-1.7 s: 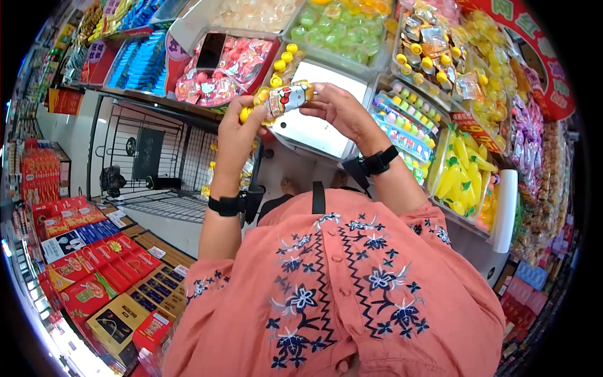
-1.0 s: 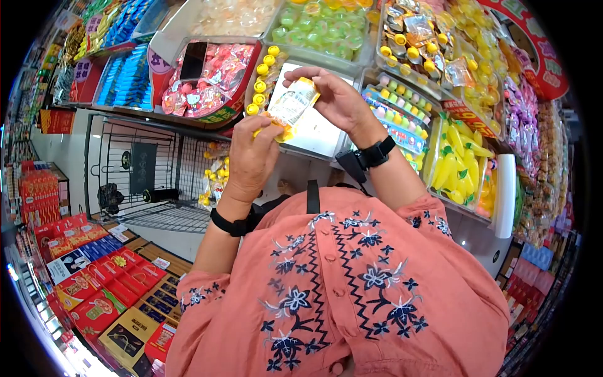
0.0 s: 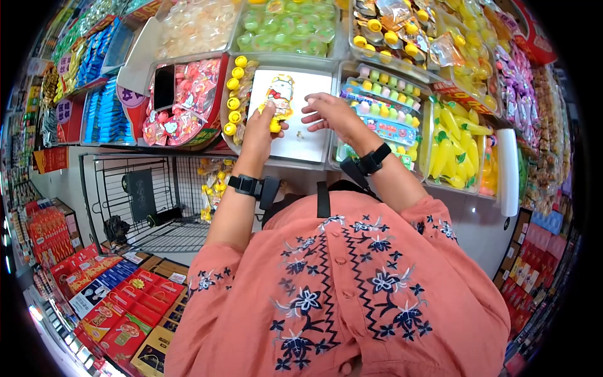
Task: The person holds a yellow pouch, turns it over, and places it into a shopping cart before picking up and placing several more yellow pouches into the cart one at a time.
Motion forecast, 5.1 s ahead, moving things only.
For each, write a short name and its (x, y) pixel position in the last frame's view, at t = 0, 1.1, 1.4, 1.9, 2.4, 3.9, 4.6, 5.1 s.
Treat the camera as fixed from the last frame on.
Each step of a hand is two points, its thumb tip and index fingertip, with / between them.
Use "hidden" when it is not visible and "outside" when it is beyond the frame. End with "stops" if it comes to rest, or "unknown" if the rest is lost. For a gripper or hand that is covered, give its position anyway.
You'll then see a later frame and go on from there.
yellow Hello Kitty pouch: (279, 98) (279, 109) (280, 112) (283, 122) (281, 136) (290, 123) (287, 135) (288, 132)
left hand: (272, 102)/(280, 107) (275, 101)/(267, 91) (268, 107)/(267, 97) (270, 114)/(273, 107) (268, 113)/(254, 100) (272, 105)/(276, 108) (269, 114)/(277, 117) (289, 125)/(284, 119)
right hand: (310, 100)/(305, 100) (311, 109)/(307, 107) (303, 115)/(299, 114) (299, 121)/(297, 110) (283, 129)/(283, 131) (296, 114)/(290, 113) (293, 109)/(289, 112) (289, 106)/(287, 109)

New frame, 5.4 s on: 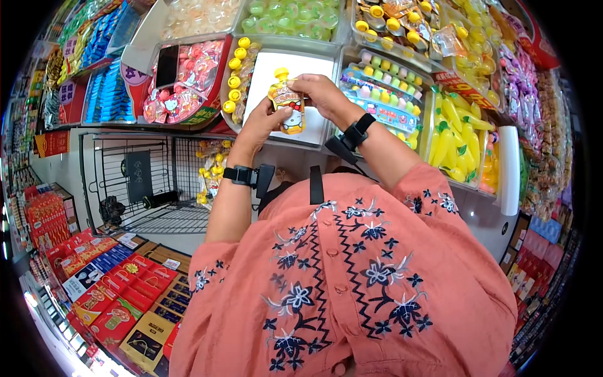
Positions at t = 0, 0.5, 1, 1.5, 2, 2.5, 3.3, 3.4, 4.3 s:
yellow Hello Kitty pouch: (287, 104) (292, 104) (306, 94) (302, 114) (308, 124) stops
left hand: (292, 108)/(287, 100) (292, 109)/(288, 108) (308, 104)/(303, 104) (306, 123)/(300, 121) (311, 133)/(306, 130) (300, 129)/(290, 121) (233, 102)/(233, 100) (199, 118)/(202, 118) (227, 202)/(222, 204)
right hand: (289, 82)/(289, 87) (297, 82)/(294, 86) (315, 81)/(309, 80) (313, 93)/(310, 89) (316, 102)/(312, 97) (332, 82)/(326, 80) (311, 71)/(306, 66) (290, 80)/(284, 77) (233, 166)/(235, 165)

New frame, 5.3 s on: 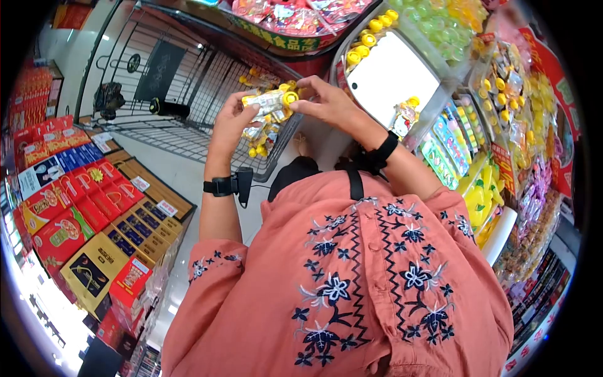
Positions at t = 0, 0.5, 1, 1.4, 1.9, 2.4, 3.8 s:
yellow Hello Kitty pouch: (269, 102) (337, 90) (402, 100) (418, 113) (424, 109) (418, 102) (393, 108)
left hand: (257, 106)/(255, 97) (314, 91)/(317, 82) (399, 122)/(397, 79) (424, 116)/(424, 111) (425, 115)/(423, 113) (416, 118)/(408, 109) (390, 113)/(378, 91)
right hand: (297, 104)/(299, 86) (382, 83)/(370, 76) (446, 87)/(427, 83) (447, 98)/(424, 90) (445, 93)/(431, 93) (438, 87)/(425, 86) (421, 110)/(418, 103)

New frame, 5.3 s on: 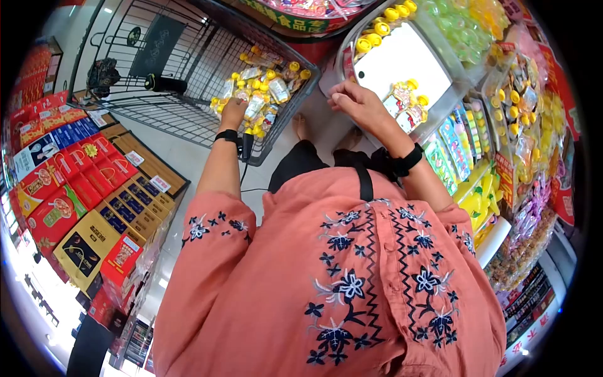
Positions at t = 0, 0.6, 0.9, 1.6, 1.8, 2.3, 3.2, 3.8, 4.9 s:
yellow Hello Kitty pouch: hidden hidden (258, 106) (337, 87) (373, 92) (415, 109) (419, 99) (414, 85) (415, 90)
left hand: (246, 103)/(239, 100) (259, 112)/(249, 102) (265, 112)/(252, 106) (315, 91)/(340, 85) (371, 100)/(375, 88) (420, 118)/(415, 109) (410, 80)/(405, 81) (398, 65)/(397, 65) (419, 61)/(409, 59)
right hand: (336, 96)/(331, 96) (333, 107)/(330, 108) (332, 109)/(330, 109) (361, 52)/(340, 53) (399, 63)/(381, 59) (444, 89)/(422, 84) (448, 90)/(432, 91) (435, 89)/(424, 91) (429, 90)/(422, 95)

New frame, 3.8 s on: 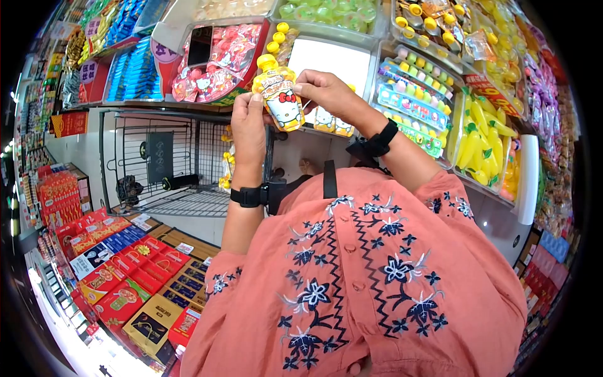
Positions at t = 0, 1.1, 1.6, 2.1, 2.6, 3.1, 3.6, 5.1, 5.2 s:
yellow Hello Kitty pouch: (281, 97) (292, 98) (300, 102) (307, 90) (284, 94) (293, 96) (311, 103) stops
left hand: (257, 96)/(262, 95) (269, 79)/(277, 79) (287, 74)/(289, 72) (294, 69)/(296, 64) (262, 67)/(301, 62) (279, 68)/(299, 76) (310, 86)/(300, 85) (221, 163)/(221, 164) (230, 164)/(228, 164)
right hand: (294, 87)/(294, 94) (303, 88)/(304, 95) (310, 90)/(312, 99) (317, 82)/(315, 89) (328, 78)/(316, 85) (342, 74)/(332, 76) (347, 86)/(340, 86) (283, 101)/(279, 102) (268, 119)/(267, 121)

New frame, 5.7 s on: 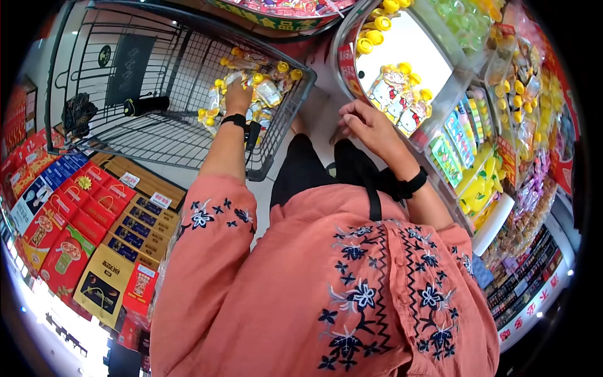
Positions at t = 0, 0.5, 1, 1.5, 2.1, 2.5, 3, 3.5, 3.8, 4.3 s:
yellow Hello Kitty pouch: hidden hidden (242, 94) (378, 126) (432, 162) (439, 143) (440, 116) (443, 79) (398, 74) (392, 76)
left hand: (251, 88)/(240, 77) (263, 87)/(255, 75) (255, 88)/(241, 83) (387, 102)/(364, 104) (451, 126)/(436, 113) (451, 113)/(433, 95) (440, 100)/(429, 97) (448, 66)/(437, 66) (396, 59)/(383, 51) (386, 81)/(377, 64)
right hand: (348, 117)/(342, 115) (350, 123)/(345, 121) (340, 117)/(338, 95) (365, 146)/(359, 108) (449, 155)/(417, 152) (453, 166)/(424, 136) (452, 132)/(424, 116) (448, 94)/(433, 92) (419, 95)/(407, 90) (413, 99)/(402, 88)

